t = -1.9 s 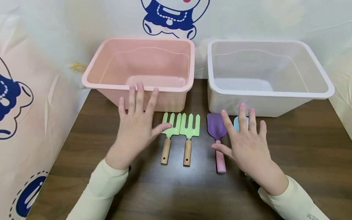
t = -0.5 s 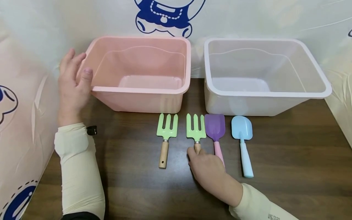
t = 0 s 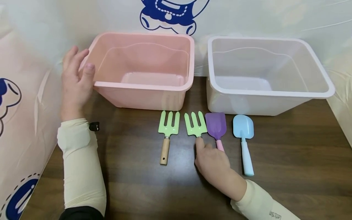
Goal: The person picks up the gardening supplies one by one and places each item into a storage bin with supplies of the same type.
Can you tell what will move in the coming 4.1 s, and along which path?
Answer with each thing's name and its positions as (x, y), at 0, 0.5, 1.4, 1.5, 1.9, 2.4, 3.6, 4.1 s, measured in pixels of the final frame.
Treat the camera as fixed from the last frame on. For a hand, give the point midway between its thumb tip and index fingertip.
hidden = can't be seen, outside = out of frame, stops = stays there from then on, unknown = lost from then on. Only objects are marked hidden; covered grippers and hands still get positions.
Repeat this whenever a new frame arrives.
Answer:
green hand fork with wooden handle: (199, 136) (199, 131) (205, 120) (205, 119) (208, 121) (210, 106) (197, 39) (168, 16)
left hand: (84, 56) (84, 56) (82, 62) (82, 62) (82, 62) (84, 63) unknown
right hand: (197, 148) (202, 145) (209, 129) (210, 127) (216, 128) (222, 112) (208, 45) (178, 22)

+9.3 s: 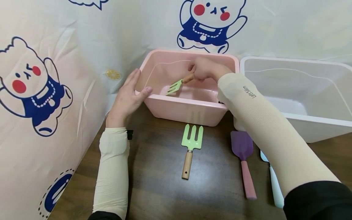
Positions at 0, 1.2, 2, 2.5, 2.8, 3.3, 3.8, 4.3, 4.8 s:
green hand fork with wooden handle: (183, 81) (183, 91) stops
green hand fork with wooden handle: (190, 151) (190, 151) (190, 151) (190, 152) (190, 152) (184, 157) (178, 150) (185, 138) (190, 121)
right hand: (187, 77) (189, 32) (194, 122) (179, 174) (184, 177) (199, 163) (191, 152) (198, 139) (207, 124)

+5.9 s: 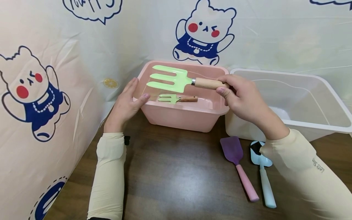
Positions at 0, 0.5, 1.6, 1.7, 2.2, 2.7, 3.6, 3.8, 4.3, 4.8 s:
green hand fork with wooden handle: (193, 81) (193, 62) (181, 56) (180, 55) (181, 53) (175, 54) (171, 69) (174, 70) (171, 78) (171, 83)
right hand: (210, 88) (210, 66) (195, 56) (194, 56) (193, 54) (187, 53) (183, 67) (183, 68) (181, 78) (182, 86)

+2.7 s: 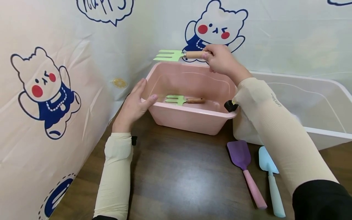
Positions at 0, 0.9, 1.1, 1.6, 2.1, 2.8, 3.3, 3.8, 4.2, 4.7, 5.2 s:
green hand fork with wooden handle: (184, 55) (179, 71) (181, 72) (178, 80) (178, 85) (179, 86) (185, 98) (184, 101) (184, 106) stops
right hand: (196, 55) (191, 69) (192, 70) (189, 80) (190, 88) (190, 89) (191, 95) (189, 97) (192, 89) (189, 61) (219, 44)

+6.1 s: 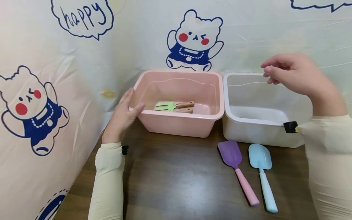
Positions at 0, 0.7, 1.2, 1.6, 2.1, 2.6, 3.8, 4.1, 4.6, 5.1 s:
purple shovel with pink handle: (237, 169) (237, 169) (237, 169) (237, 169) (237, 169) (237, 169) (226, 166) (223, 162) (220, 161) (222, 159)
left hand: (133, 95) (133, 95) (133, 94) (135, 94) (183, 108) (239, 149) (226, 189) (215, 173) (200, 160) (202, 161)
right hand: (259, 69) (321, 97) (327, 107) stops

